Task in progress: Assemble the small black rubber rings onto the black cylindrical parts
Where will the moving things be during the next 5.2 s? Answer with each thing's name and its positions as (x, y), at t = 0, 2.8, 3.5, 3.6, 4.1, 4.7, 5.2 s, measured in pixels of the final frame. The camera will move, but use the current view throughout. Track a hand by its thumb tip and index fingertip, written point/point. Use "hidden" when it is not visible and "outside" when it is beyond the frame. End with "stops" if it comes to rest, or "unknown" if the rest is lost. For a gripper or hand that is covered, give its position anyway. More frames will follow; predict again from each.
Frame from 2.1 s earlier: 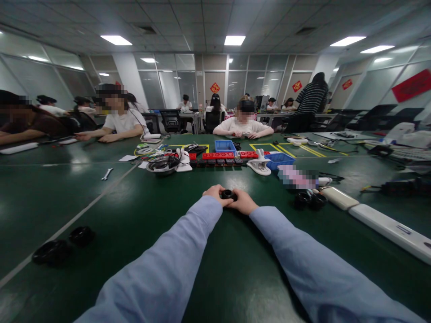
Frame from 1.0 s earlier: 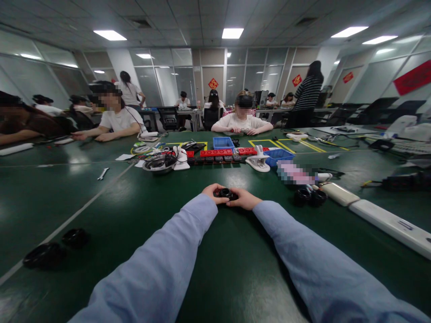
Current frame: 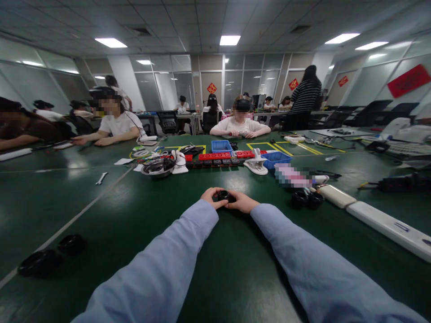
left hand: (226, 202)/(223, 191) (217, 192)/(213, 180) (225, 201)/(221, 192) (225, 200)/(219, 192) (223, 203)/(222, 192) stops
right hand: (225, 207)/(220, 196) (224, 205)/(224, 188) (223, 207)/(223, 198) (222, 205)/(225, 198) (226, 208)/(220, 198) stops

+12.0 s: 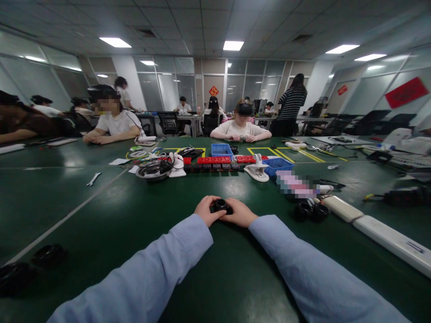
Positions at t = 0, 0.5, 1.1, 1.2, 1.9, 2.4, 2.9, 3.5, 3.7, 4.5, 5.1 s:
right hand: (220, 218)/(221, 209) (223, 217)/(220, 211) (218, 217)/(220, 202) (220, 219)/(218, 203) (224, 219)/(220, 208) (219, 213)/(221, 199) (226, 222)/(218, 210) (223, 221)/(222, 211) (220, 213)/(223, 207) (222, 220)/(217, 209) (220, 211)/(222, 204)

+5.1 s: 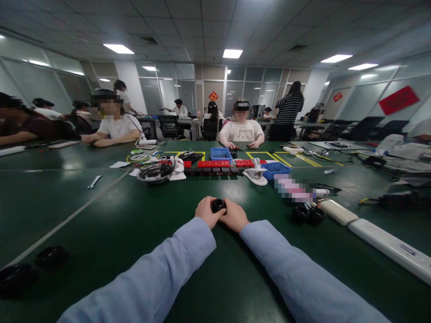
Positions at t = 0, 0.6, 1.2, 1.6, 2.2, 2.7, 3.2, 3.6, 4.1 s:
right hand: (220, 214)/(222, 207) (222, 223)/(216, 212) (222, 224)/(221, 213) (219, 221)/(218, 207) (223, 221)/(217, 211) (220, 216)/(222, 209) (222, 223)/(216, 212) (222, 223)/(217, 214) (220, 213)/(222, 208)

